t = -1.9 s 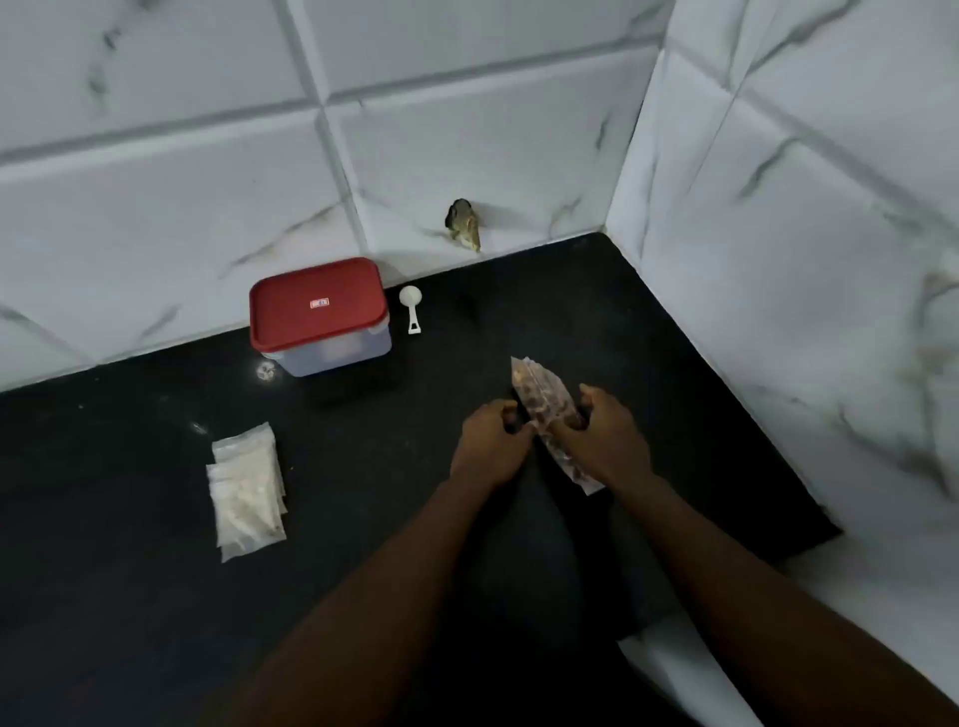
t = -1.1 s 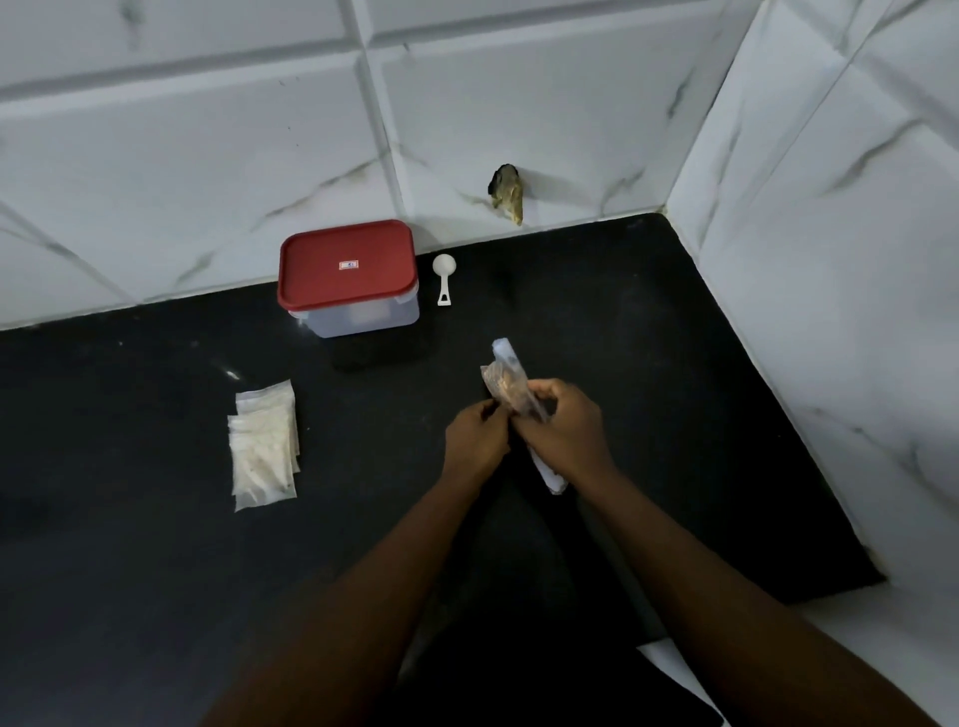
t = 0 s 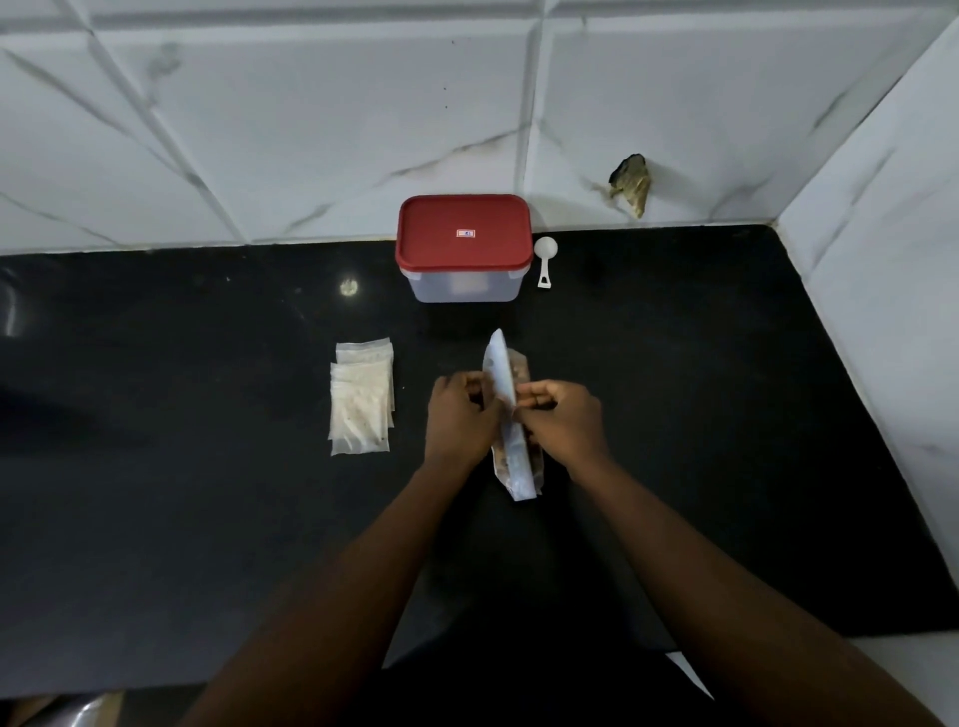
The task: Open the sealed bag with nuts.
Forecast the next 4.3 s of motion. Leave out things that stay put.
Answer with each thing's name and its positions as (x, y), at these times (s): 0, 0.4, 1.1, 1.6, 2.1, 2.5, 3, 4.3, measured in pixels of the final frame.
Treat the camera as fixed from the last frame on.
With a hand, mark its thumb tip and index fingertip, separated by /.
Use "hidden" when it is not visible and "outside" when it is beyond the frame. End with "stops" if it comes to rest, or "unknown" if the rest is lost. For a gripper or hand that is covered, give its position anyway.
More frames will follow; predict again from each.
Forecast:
zip bag of nuts with blue seal: (512, 417) (512, 416) (509, 409) (515, 410) (513, 410) (514, 406) (517, 406) (529, 391)
left hand: (503, 398)/(490, 381) (498, 390)/(500, 383) (490, 383)/(501, 381) (495, 363)/(505, 370) (502, 361)/(511, 370) (493, 366)/(509, 370) (501, 351)/(514, 363) (463, 351)/(479, 355)
right hand: (516, 412)/(515, 398) (511, 403)/(504, 387) (501, 400)/(505, 386) (503, 381)/(502, 358) (503, 381)/(506, 357) (504, 375)/(518, 353) (508, 367)/(507, 347) (600, 339)/(586, 349)

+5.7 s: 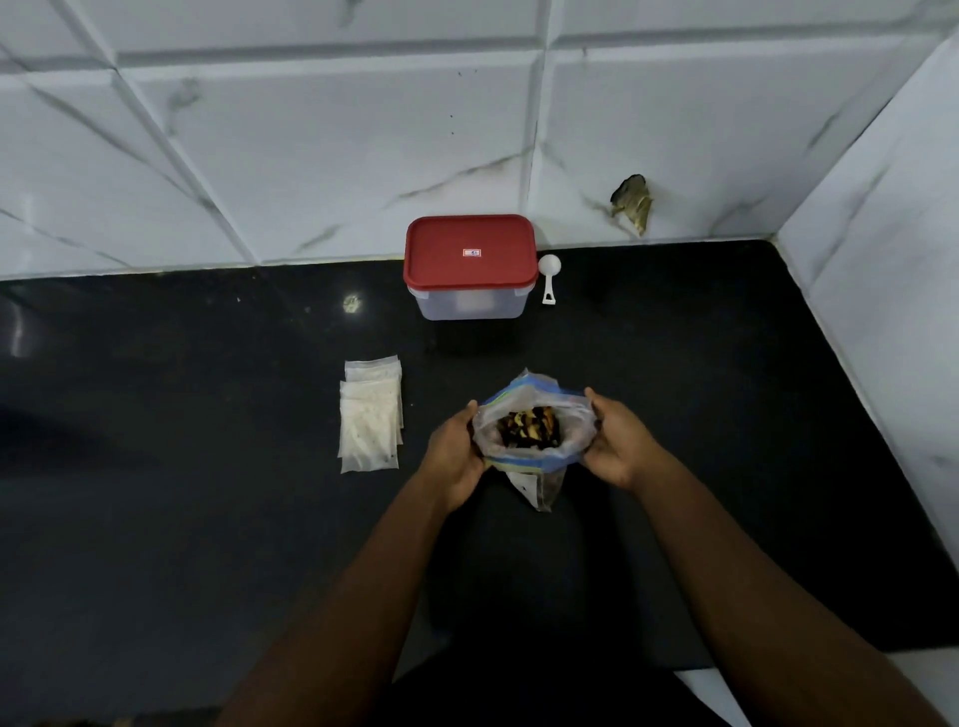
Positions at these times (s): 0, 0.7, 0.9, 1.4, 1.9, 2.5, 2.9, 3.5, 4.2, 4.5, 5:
zip bag of nuts with blue seal: (533, 436) (537, 437) (536, 437) (537, 433) (536, 433) (526, 430) (527, 423) (533, 415) (531, 427) (530, 426) (534, 437)
left hand: (479, 406)/(505, 408) (512, 428)/(508, 381) (503, 410)/(510, 389) (499, 379)/(511, 393) (502, 385)/(514, 388) (485, 409)/(481, 427) (481, 423)/(490, 420) (478, 423)/(497, 409) (505, 397)/(503, 391) (498, 373)/(512, 386) (500, 376)/(508, 398)
right hand: (579, 394)/(556, 401) (560, 420)/(563, 373) (564, 406)/(558, 387) (569, 383)/(559, 394) (554, 386)/(541, 395) (564, 408)/(576, 427) (576, 425)/(565, 429) (589, 432)/(564, 425) (562, 395)/(565, 380) (560, 373)/(556, 382) (572, 370)/(564, 397)

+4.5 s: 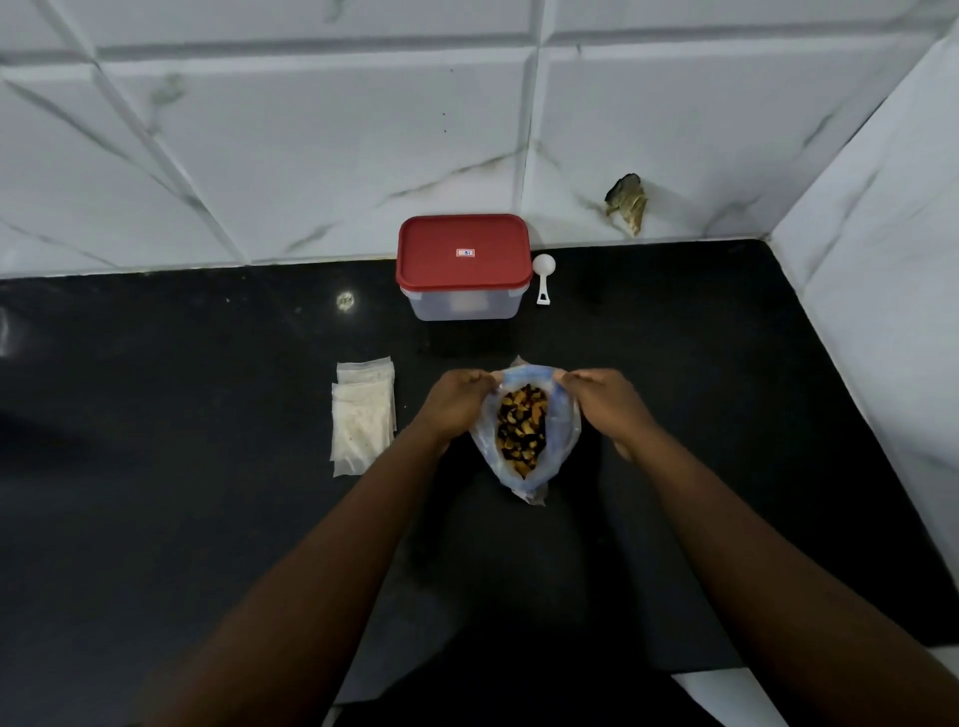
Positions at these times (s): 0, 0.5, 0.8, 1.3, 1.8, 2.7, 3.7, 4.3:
zip bag of nuts with blue seal: (524, 429) (528, 441) (528, 441) (528, 440) (525, 441) (526, 441) (529, 440) (632, 423)
left hand: (492, 376)/(506, 389) (494, 379)/(502, 401) (501, 431)/(485, 426) (495, 431)/(496, 433) (499, 450)/(494, 434) (505, 493)/(500, 472) (430, 408)/(503, 411) (550, 386)/(610, 394)
right hand: (555, 375)/(551, 384) (567, 372)/(559, 399) (552, 432)/(576, 429) (574, 442)/(566, 434) (568, 439)/(561, 435) (560, 482)/(557, 468) (626, 393)/(559, 400) (755, 376)/(661, 382)

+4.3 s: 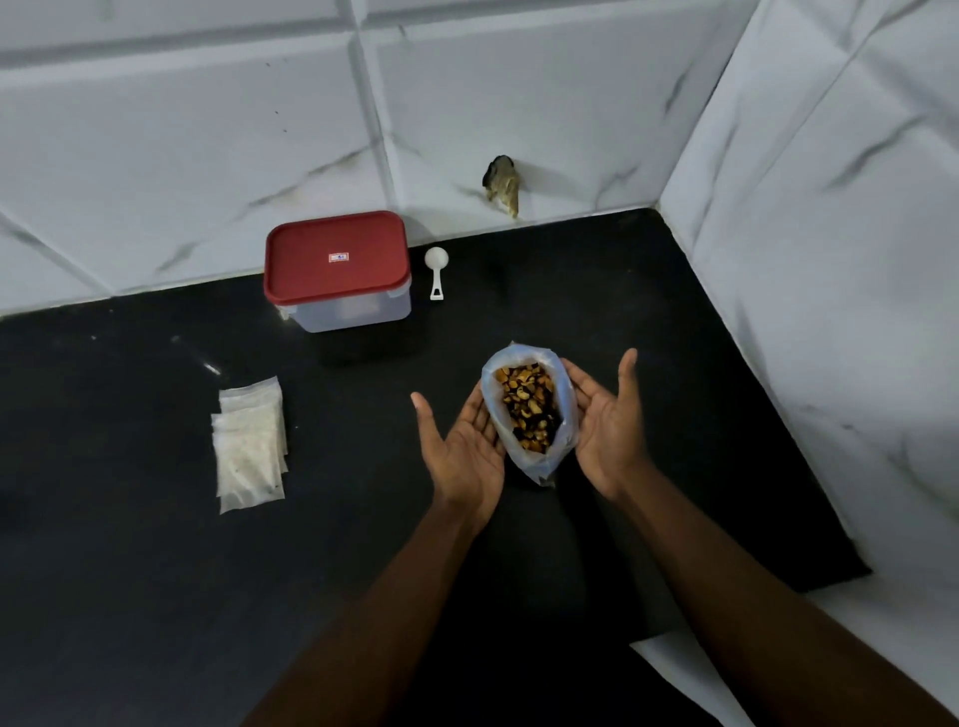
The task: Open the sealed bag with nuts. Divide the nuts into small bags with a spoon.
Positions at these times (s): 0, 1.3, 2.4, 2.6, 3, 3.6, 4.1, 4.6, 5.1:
zip bag of nuts with blue seal: (529, 411) (564, 401) stops
white plastic measuring spoon: (436, 270) (436, 270) (436, 270) (436, 270) (433, 279) (431, 369) (375, 440) (342, 434) (346, 423)
left hand: (426, 389)/(500, 386) (460, 416)/(448, 391) (383, 413)/(379, 394) (391, 402)/(378, 367) (395, 394)/(383, 363) (403, 413)/(388, 371) (343, 436)/(354, 419) (284, 446)/(273, 428) (260, 467)/(211, 437)
right hand: (625, 351)/(550, 366) (486, 405)/(480, 383) (428, 312)/(440, 289) (423, 308)/(436, 282) (437, 312)/(435, 301) (442, 374)/(441, 360) (415, 426)/(400, 427) (359, 446)/(355, 447) (356, 437)/(354, 442)

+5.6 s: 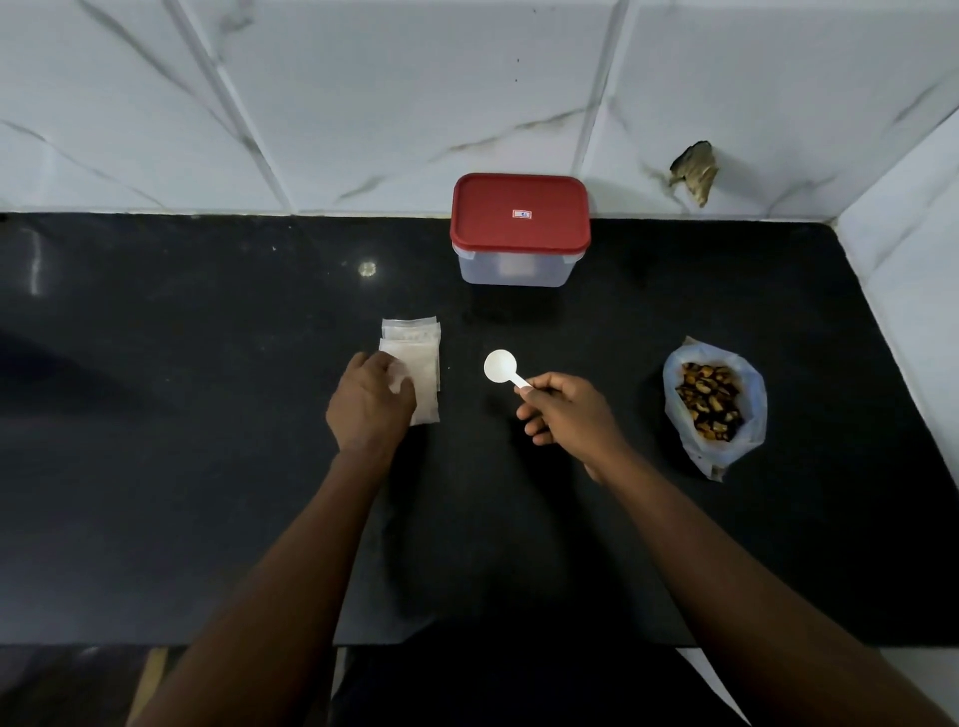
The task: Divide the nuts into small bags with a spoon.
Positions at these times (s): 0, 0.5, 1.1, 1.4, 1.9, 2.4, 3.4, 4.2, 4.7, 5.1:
white plastic measuring spoon: (509, 373) (538, 329) (563, 304) (584, 302) (608, 315) (634, 328) (685, 322) (696, 329) (714, 363) (773, 390)
small clear zip bag: (414, 382) (476, 380) (514, 387) (524, 369) (548, 375) (578, 390) (619, 384) (622, 381) (646, 398) (670, 395)
left hand: (407, 379)/(396, 367) (467, 371)/(467, 368) (510, 378)/(511, 374) (548, 407)/(518, 332) (578, 411)/(561, 348) (611, 417)/(587, 372) (629, 411)/(613, 368) (654, 403)/(626, 360) (665, 428)/(644, 379) (687, 427)/(670, 376)
right hand: (524, 386)/(518, 390) (511, 357)/(526, 366) (541, 372)/(560, 348) (551, 368)/(576, 346) (548, 368)/(585, 354) (581, 387)/(612, 368) (622, 373)/(645, 370) (646, 376)/(668, 369) (757, 378)/(736, 372) (773, 400)/(784, 390)

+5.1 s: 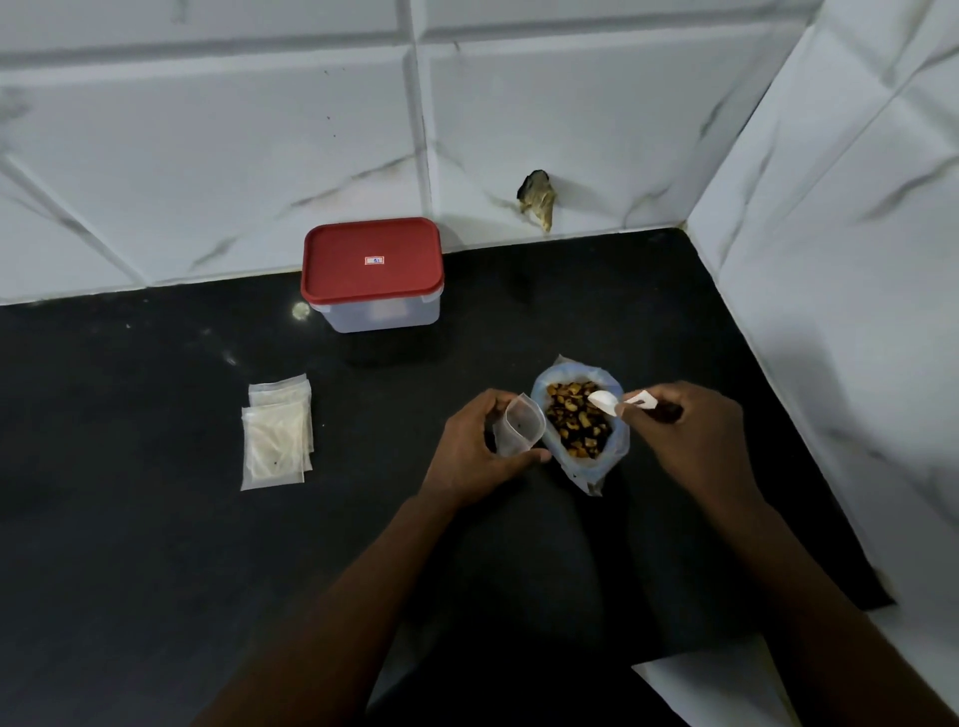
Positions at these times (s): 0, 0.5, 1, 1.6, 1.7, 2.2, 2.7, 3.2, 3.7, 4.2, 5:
white plastic measuring spoon: (617, 403) (594, 403) (594, 414) (589, 416) (591, 413) (573, 399) (559, 412) (560, 412) (605, 394) (597, 400) (586, 409)
small clear zip bag: (518, 426) (524, 438) (533, 442) (528, 436) (527, 433) (529, 420) (527, 423) (525, 423) (521, 432) (523, 434) (527, 437)
left hand: (546, 452)/(525, 403) (550, 464)/(530, 414) (557, 466)/(538, 420) (556, 460)/(534, 408) (554, 455)/(530, 403) (559, 445)/(540, 394) (554, 437)/(545, 402) (542, 440)/(537, 406) (535, 454)/(530, 415) (536, 460)/(533, 419) (539, 463)/(539, 419)
right hand: (620, 412)/(630, 401) (597, 411)/(599, 403) (600, 407)/(600, 412) (613, 409)/(606, 411) (615, 407)/(609, 409) (602, 389)/(590, 396) (565, 419)/(566, 412) (581, 425)/(577, 412) (616, 401)/(616, 394) (603, 405)/(604, 395) (596, 409)/(594, 415)

